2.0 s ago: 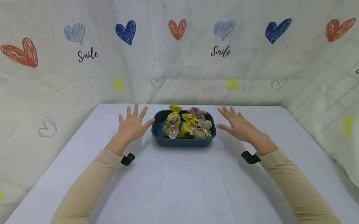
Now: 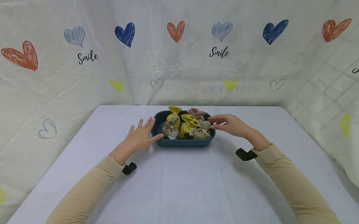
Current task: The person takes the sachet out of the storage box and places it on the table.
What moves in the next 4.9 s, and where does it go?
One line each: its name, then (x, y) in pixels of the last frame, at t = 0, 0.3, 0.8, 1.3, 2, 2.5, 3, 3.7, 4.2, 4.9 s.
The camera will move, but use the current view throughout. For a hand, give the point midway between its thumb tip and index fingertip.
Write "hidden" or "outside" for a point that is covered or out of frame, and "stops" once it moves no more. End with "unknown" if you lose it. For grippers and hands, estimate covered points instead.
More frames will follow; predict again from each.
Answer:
beige drawstring sachet with white flower: (202, 132) (202, 132) (202, 132) (202, 132) (202, 131) (201, 131) (202, 129) (206, 121) (212, 117) (222, 113)
right hand: (215, 123) (214, 124) (213, 125) (212, 124) (212, 121) (210, 120) (211, 115) (217, 105) (225, 100) (235, 97)

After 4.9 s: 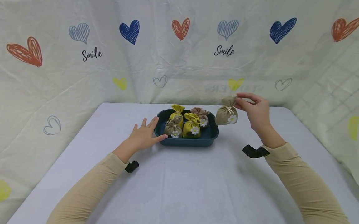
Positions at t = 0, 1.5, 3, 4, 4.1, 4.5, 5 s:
beige drawstring sachet with white flower: (227, 113) (237, 113) (249, 116) (252, 118) stops
right hand: (241, 96) (251, 99) (266, 102) (272, 106) (272, 106) (274, 109) (276, 110)

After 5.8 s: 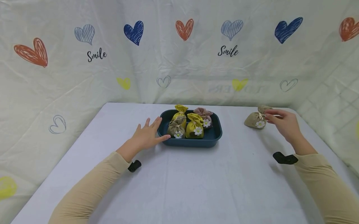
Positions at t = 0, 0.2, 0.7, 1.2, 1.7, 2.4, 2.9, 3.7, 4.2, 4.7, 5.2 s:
right hand: (271, 113) (266, 113) (250, 114) (236, 115) (225, 112) (210, 118) (207, 118) (203, 121) (204, 122) (205, 119) (208, 114)

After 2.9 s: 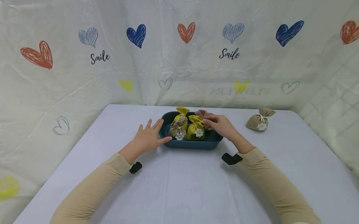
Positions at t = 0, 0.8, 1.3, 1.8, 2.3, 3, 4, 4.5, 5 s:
yellow drawstring sachet with white flower: (196, 129) (196, 129) (196, 130) (197, 129) (198, 126) (203, 124) (216, 123) (223, 122) (233, 121)
right hand: (208, 119) (205, 123) (205, 123) (207, 121) (209, 116) (214, 113) (228, 112) (236, 111) (247, 110)

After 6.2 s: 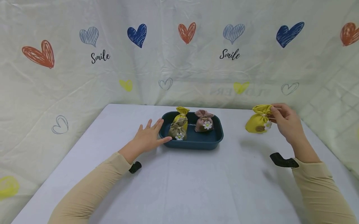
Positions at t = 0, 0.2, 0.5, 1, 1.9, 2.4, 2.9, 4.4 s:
yellow drawstring sachet with white flower: (259, 121) (266, 119) (272, 121) (279, 124) (279, 126) (280, 128) stops
right hand: (275, 108) (283, 108) (289, 109) (295, 113) (297, 115) (299, 115) stops

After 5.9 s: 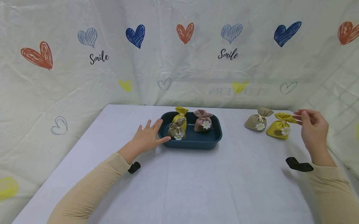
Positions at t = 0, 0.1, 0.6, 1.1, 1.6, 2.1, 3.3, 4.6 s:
right hand: (306, 109) (303, 109) (284, 111) (263, 113) (237, 120) (220, 124) (197, 123) (187, 124)

